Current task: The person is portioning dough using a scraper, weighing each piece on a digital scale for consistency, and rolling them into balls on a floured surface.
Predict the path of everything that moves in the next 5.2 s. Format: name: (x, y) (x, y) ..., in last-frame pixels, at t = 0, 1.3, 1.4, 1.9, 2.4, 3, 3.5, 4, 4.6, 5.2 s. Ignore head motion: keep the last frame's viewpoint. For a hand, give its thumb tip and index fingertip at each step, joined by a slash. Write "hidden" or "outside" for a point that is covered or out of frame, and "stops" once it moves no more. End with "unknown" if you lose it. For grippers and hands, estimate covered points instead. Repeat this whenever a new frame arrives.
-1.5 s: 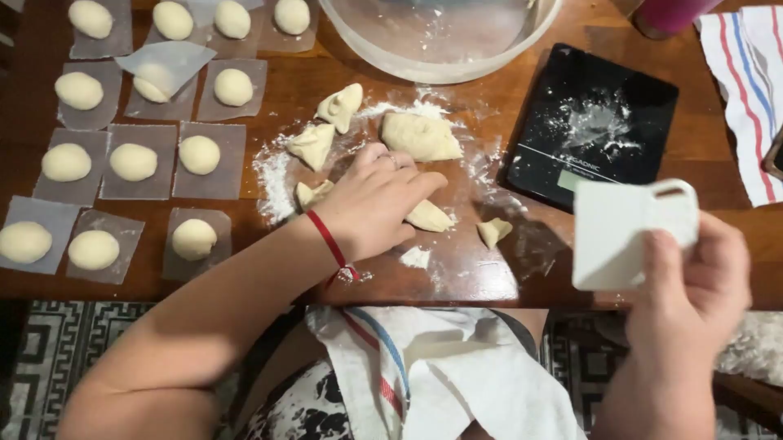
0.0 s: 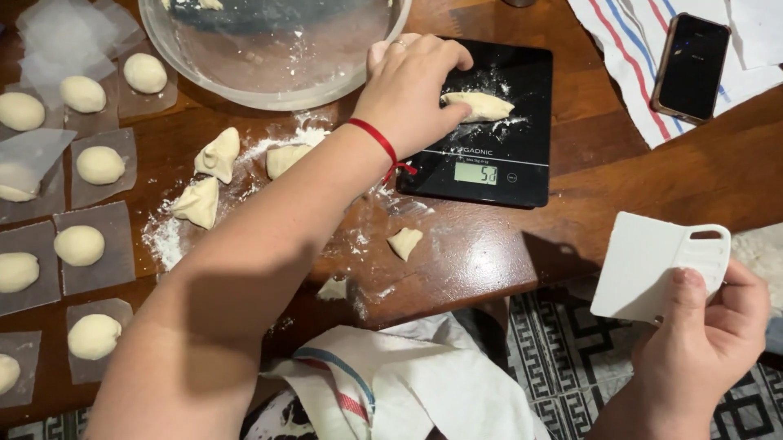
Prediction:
white plastic dough scraper: (658, 269) (559, 196) (525, 201) (483, 204) (323, 180) (300, 190) (364, 210) (340, 256) (349, 245) (519, 228)
elongated dough piece: (477, 106) (331, 195) (310, 242) (301, 251) stops
large dough lump: (289, 160) (289, 160) (289, 160) (289, 160) (289, 192) (289, 185) (319, 207) (351, 230) stops
wedge-shaped dough piece: hidden hidden hidden hidden hidden hidden (289, 188) (430, 101) (463, 111) (463, 111)
left hand: (464, 105)/(467, 69) (327, 206)/(336, 195) (310, 253)/(316, 251) (299, 196)/(289, 135) (320, 212)/(284, 184) (306, 203)/(282, 170) (279, 195)/(264, 166) (409, 75)/(428, 54) (396, 149)/(360, 163) (367, 257)/(363, 221)
right hand: (692, 271)/(712, 259) (584, 193)/(590, 202) (540, 196)/(553, 157) (498, 194)/(518, 156) (330, 176)/(315, 126) (307, 181)/(271, 144) (389, 213)/(369, 166) (361, 262)/(316, 256) (379, 258)/(357, 212) (541, 217)/(559, 183)

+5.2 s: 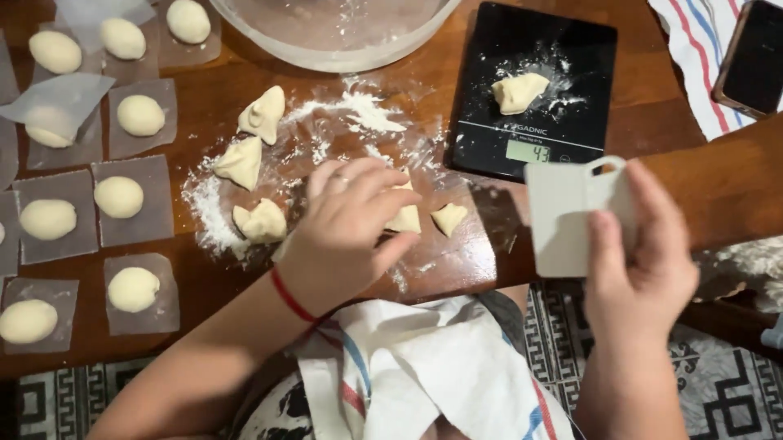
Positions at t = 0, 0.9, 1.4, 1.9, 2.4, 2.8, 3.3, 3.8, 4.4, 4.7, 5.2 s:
white plastic dough scraper: (577, 218) (475, 215) (510, 251) (527, 254) (536, 252) (493, 266) (500, 266) (540, 224) (532, 207) (548, 209) (547, 212)
wedge-shaped dough piece: (520, 93) (520, 93) (520, 93) (520, 93) (520, 93) (520, 93) (530, 93) (503, 78) (348, 174) (352, 190) (319, 167)
small triangular dough bit: (449, 219) (452, 219) (454, 195) hidden hidden hidden hidden hidden hidden hidden hidden
left hand: (417, 236)/(416, 199) (452, 238)/(438, 206) (466, 185)/(453, 196) (532, 81)/(518, 88) (544, 40)/(523, 74) (559, 39)/(533, 41) (553, 68)/(517, 54) (486, 85)/(498, 66) (350, 172)/(371, 144) (375, 190)/(360, 178) (400, 219)/(353, 188)
right hand: (603, 208)/(630, 173) (490, 215)/(484, 178) (528, 256)/(531, 214) (543, 263)/(561, 225) (553, 260)/(580, 224) (512, 277)/(525, 245) (521, 283)/(535, 250) (560, 224)/(594, 189) (554, 202)/(585, 162) (572, 203)/(609, 166) (569, 204)/(604, 167)

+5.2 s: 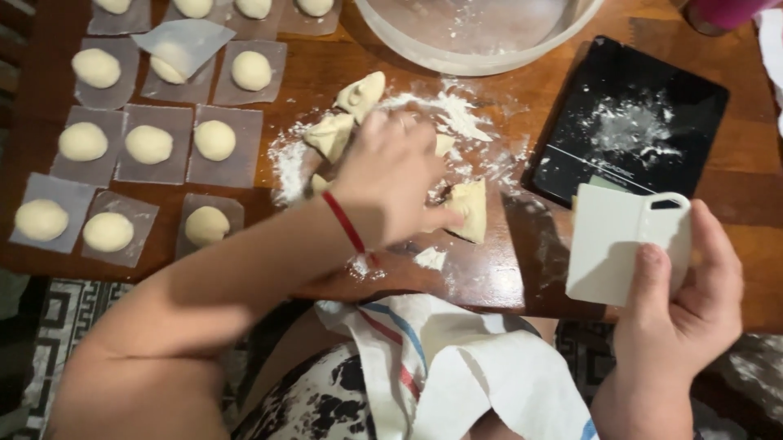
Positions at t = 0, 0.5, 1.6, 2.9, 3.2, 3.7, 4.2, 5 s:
white plastic dough scraper: (626, 247) (628, 247) (604, 252) (513, 223) (515, 236) (533, 239) (549, 259) (708, 221)
large dough lump: (467, 210) (494, 220) (494, 228) hidden hidden hidden hidden (502, 209)
chunky dough piece: hidden hidden hidden (524, 169) (640, 117) (628, 118) stops
left hand: (470, 219)/(427, 180) (494, 214)/(519, 183) (543, 209)/(533, 193) (535, 144)/(512, 168) (638, 88)/(659, 91) (565, 122)/(596, 122) (508, 239)/(515, 222) (505, 238)/(503, 228)
right hand: (653, 245)/(705, 215) (659, 235)/(679, 201) (627, 251)/(673, 217) (529, 257)/(537, 213) (529, 264)/(535, 226) (544, 266)/(571, 232) (566, 275)/(601, 242) (733, 224)/outside

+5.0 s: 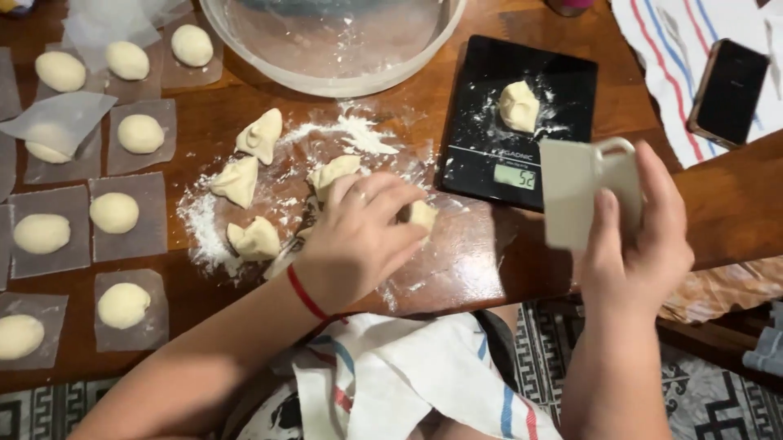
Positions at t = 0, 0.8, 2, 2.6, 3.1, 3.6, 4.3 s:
white plastic dough scraper: (590, 193) (527, 124) (516, 272) (580, 288) (586, 281) (601, 278) (641, 282)
large dough lump: (421, 218) (415, 227) (425, 223) (415, 217) (415, 217) (420, 215) (530, 132)
chunky dough piece: (519, 106) (519, 106) (519, 106) (516, 103) (420, 146) (395, 147) (395, 147)
left hand: (425, 247)/(419, 238) (410, 232)/(418, 219) (411, 217)/(423, 208) (536, 121)/(499, 92) (418, 144)/(425, 131) (428, 241)/(403, 200) (491, 109)/(527, 113)
right hand: (610, 192)/(646, 155) (549, 122)/(536, 84) (537, 261)/(545, 225) (602, 276)/(627, 242) (602, 266)/(631, 236) (621, 261)/(653, 233) (664, 272)/(688, 242)

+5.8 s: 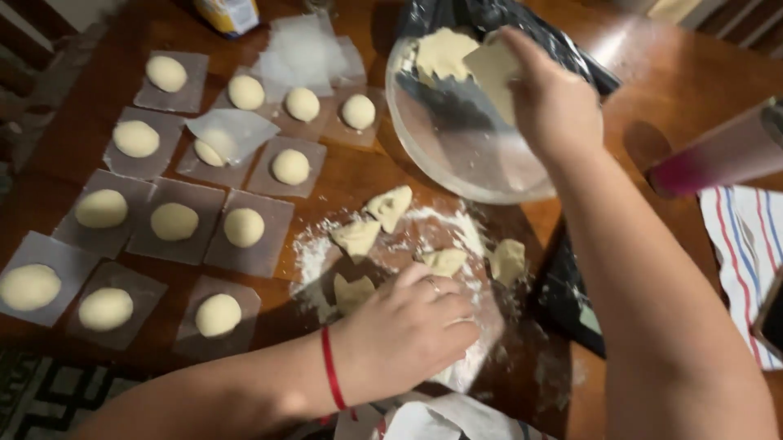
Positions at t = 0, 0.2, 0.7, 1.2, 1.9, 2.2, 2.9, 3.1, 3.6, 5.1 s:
white plastic dough scraper: (493, 76) (449, 47) (444, 49) (454, 90) (598, 249) (735, 378) (692, 399) stops
thin dough scrap: hidden hidden hidden (429, 105) (437, 138) (405, 121) (606, 229) (631, 262) hidden hidden
white towel with red and blue stripes: (447, 422) (447, 422) (447, 422) (447, 422) (447, 422) (447, 422) (447, 422) (511, 414) (467, 419) outside
left hand: (468, 336)/(463, 341) (452, 273)/(466, 237) (448, 241)/(450, 181) (456, 221)/(451, 158) (454, 144)/(439, 127) (410, 124)/(405, 121) (603, 232)/(603, 216) (628, 262)/(627, 253) (639, 299)/(644, 282) outside
right hand: (525, 81)/(504, 31) (479, 50)/(452, 12) (474, 41)/(448, 11) (484, 74)/(450, 52) (634, 276)/(664, 228) (770, 414)/outside (623, 421)/(592, 354) (538, 408)/(521, 352) (504, 383)/(499, 358) outside

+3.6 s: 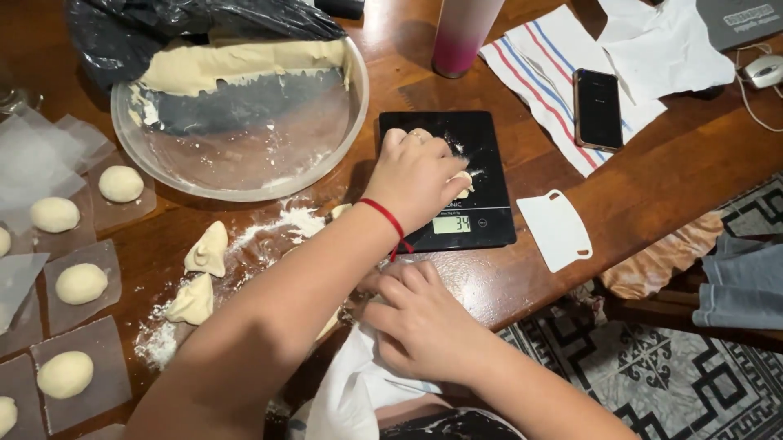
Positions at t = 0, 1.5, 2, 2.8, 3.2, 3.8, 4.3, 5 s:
white towel with red and blue stripes: (365, 385) outside outside (356, 386) stops
left hand: (467, 178)/(464, 161) outside outside outside (239, 254)/(202, 212) (256, 232)/(215, 193) stops
right hand: (384, 331)/(366, 314) outside outside (386, 391)/(349, 384) (185, 134)/(139, 94) (161, 113)/(151, 98) (177, 137)/(139, 112) (177, 138)/(136, 120)

